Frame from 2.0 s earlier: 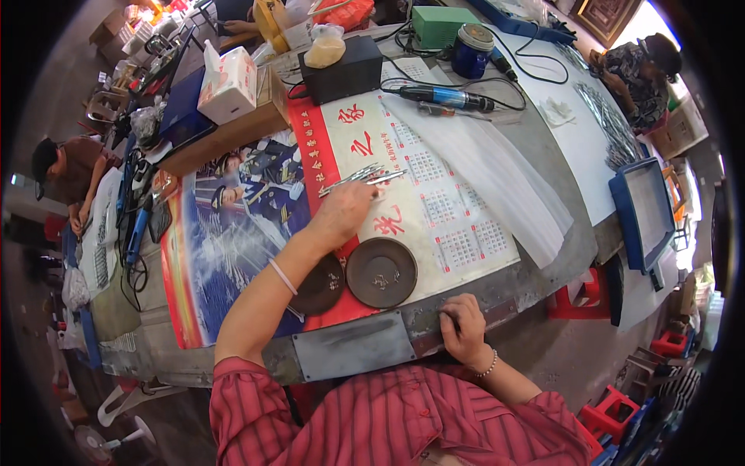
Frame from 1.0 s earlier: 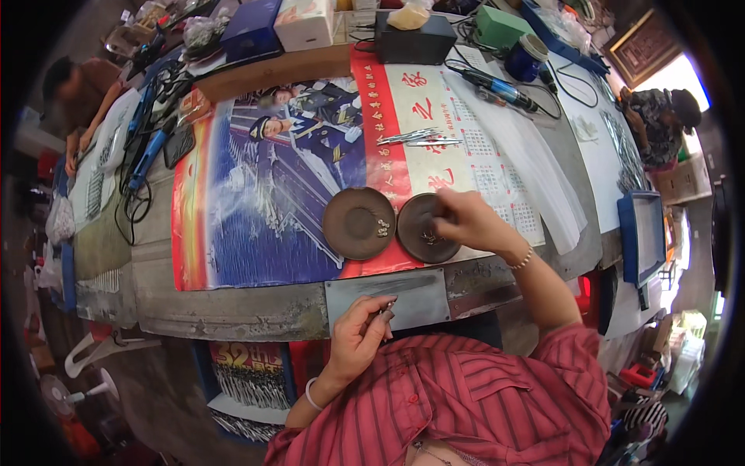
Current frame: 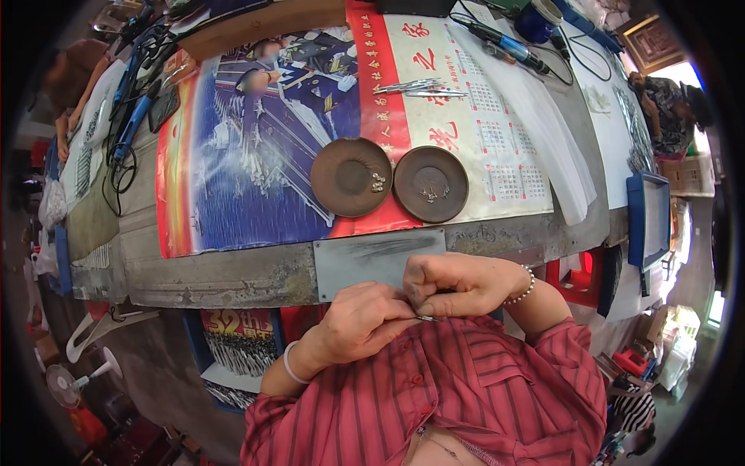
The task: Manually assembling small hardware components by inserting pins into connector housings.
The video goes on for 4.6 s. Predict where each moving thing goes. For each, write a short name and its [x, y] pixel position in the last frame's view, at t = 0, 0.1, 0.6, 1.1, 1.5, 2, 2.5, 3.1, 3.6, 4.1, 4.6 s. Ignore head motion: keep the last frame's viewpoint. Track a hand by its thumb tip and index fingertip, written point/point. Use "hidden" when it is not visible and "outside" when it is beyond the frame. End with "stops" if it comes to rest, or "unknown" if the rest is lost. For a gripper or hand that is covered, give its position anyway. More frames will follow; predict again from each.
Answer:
slim silver metal piece: [421, 317] [422, 324] [367, 275] [337, 279] [302, 275] [333, 269] [362, 265] [333, 296] [346, 298] [376, 286] [380, 291]
left hand: [414, 322]/[408, 315] [413, 328]/[407, 318] [359, 285]/[362, 276] [332, 289]/[331, 280] [304, 283]/[300, 272] [331, 276]/[332, 266] [361, 285]/[356, 266] [341, 311]/[324, 296] [344, 313]/[341, 305] [371, 304]/[369, 284] [369, 307]/[367, 295]
right hand: [425, 311]/[415, 297] [426, 323]/[418, 309] [402, 244]/[394, 226] [383, 174]/[387, 168] [369, 214]/[361, 199] [359, 264]/[351, 255] [368, 271]/[372, 265] [342, 300]/[345, 291] [341, 307]/[358, 298] [405, 229]/[422, 212] [373, 274]/[404, 220]

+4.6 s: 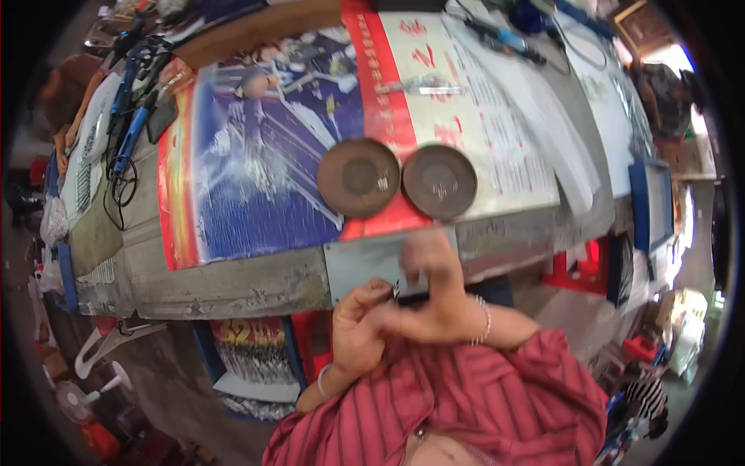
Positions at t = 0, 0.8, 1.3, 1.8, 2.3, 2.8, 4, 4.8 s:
slim silver metal piece: [395, 291] [419, 243] [422, 241] [404, 283] [393, 295] [391, 295] [399, 285] [385, 285]
left hand: [384, 308]/[382, 296] [405, 260]/[420, 245] [414, 261]/[424, 245] [395, 302]/[400, 274] [389, 313]/[381, 289] [389, 313]/[383, 292] [393, 301]/[386, 280] [386, 304]/[378, 279]
right hand: [387, 275]/[416, 218] [486, 252]/[491, 249] [474, 256]/[481, 251] [407, 291]/[414, 277] [396, 295]/[398, 290] [391, 302]/[398, 294] [397, 286]/[405, 280] [394, 301]/[398, 289]

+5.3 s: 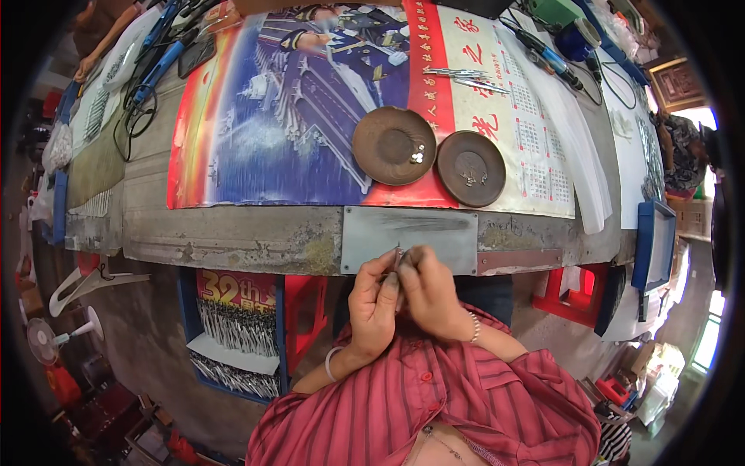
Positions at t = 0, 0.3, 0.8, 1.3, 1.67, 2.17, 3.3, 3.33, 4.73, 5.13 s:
slim silver metal piece: [397, 259] [412, 278] [221, 331] hidden hidden hidden hidden hidden hidden hidden
slim silver metal piece: hidden hidden hidden hidden hidden [489, 80] [387, 239] [389, 240] [440, 271] [432, 268]
left hand: [397, 283]/[397, 257] [405, 295]/[401, 261] [231, 328]/[227, 324] [251, 234]/[254, 218] [458, 82]/[460, 71] [483, 99]/[480, 91] [380, 251]/[385, 232] [383, 253]/[388, 236] [421, 284]/[432, 269] [415, 276]/[422, 265]
right hand: [406, 267]/[409, 266] [410, 279]/[415, 270] [348, 298]/[354, 281] [480, 252]/[479, 244] [500, 256]/[509, 247] [488, 258]/[498, 254] [470, 184]/[478, 176] [469, 183]/[476, 175] [445, 261]/[445, 265] [435, 259]/[435, 263]

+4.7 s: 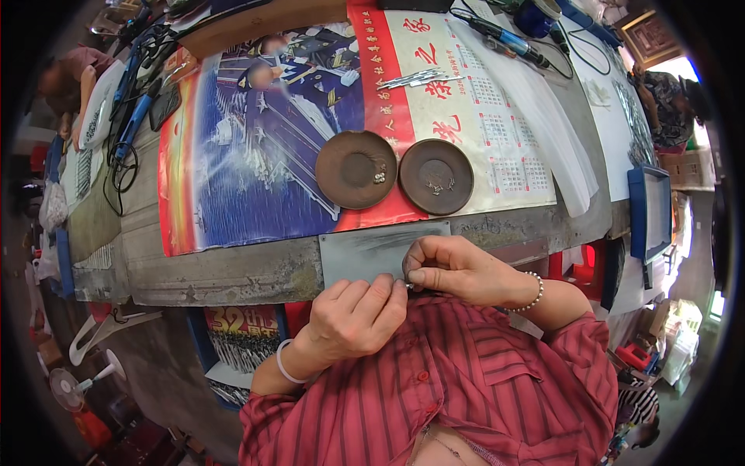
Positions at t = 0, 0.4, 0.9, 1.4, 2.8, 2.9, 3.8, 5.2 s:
slim silver metal piece: [407, 285] [400, 283] [392, 281] [390, 297] [350, 268] [350, 266] [377, 297] [369, 289]
left hand: [392, 299]/[397, 286] [385, 293]/[388, 283] [377, 293]/[378, 282] [373, 309]/[371, 290] [348, 282]/[348, 257] [348, 282]/[349, 258] [374, 309]/[369, 296] [369, 309]/[362, 293]
right hand: [410, 276]/[413, 279] [402, 275]/[405, 277] [394, 276]/[395, 272] [397, 301]/[389, 287] [363, 281]/[356, 275] [362, 281]/[356, 275] [377, 302]/[386, 281] [372, 282]/[398, 233]

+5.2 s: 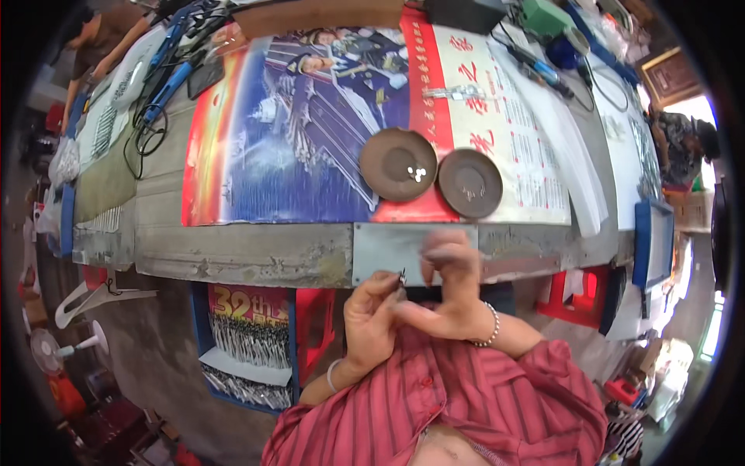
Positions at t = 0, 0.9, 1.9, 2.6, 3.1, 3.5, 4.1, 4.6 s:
slim silver metal piece: [402, 278] [449, 236] [434, 252] [433, 264] [424, 272] [424, 272] [418, 269] [424, 271]
left hand: [399, 299]/[396, 281] [445, 251]/[456, 240] [426, 258]/[438, 241] [428, 285]/[426, 264] [418, 291]/[414, 271] [414, 293]/[411, 273] [416, 288]/[412, 264] [415, 288]/[411, 266]
right hand: [409, 269]/[441, 223] [505, 260]/[512, 258] [457, 280]/[466, 272] [432, 270]/[439, 266] [426, 266]/[428, 269] [422, 274]/[432, 269] stops

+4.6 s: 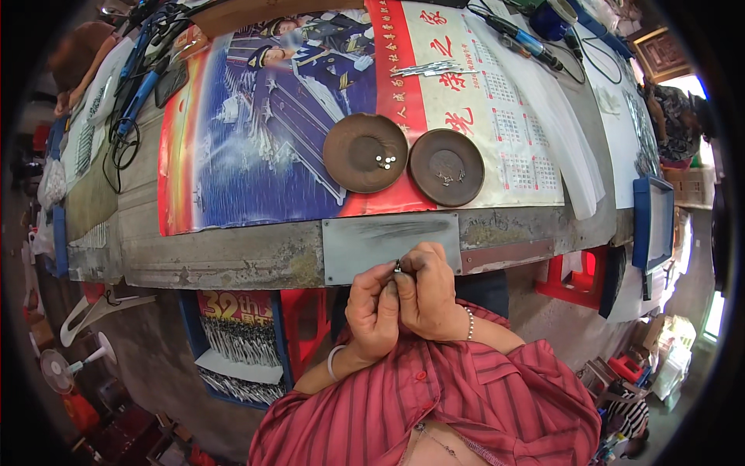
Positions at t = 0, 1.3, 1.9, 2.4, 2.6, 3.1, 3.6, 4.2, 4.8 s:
slim silver metal piece: [397, 269] [386, 274] [384, 278] [393, 285] [393, 286] [371, 281] [376, 287] hidden hidden
left hand: [389, 287]/[383, 264] [381, 299]/[376, 274] [379, 301]/[372, 288] [392, 301]/[384, 263] [386, 306]/[381, 278] [372, 299]/[364, 271] [374, 304]/[370, 275] [269, 336]/[263, 324] [244, 271]/[244, 257]
right hand: [395, 273]/[404, 268] [380, 286]/[391, 279] [381, 288]/[389, 284] [394, 284]/[399, 278] [385, 292]/[393, 282] [382, 290]/[384, 282] [383, 274]/[380, 278] [350, 296]/[351, 294] [399, 296]/[403, 287]

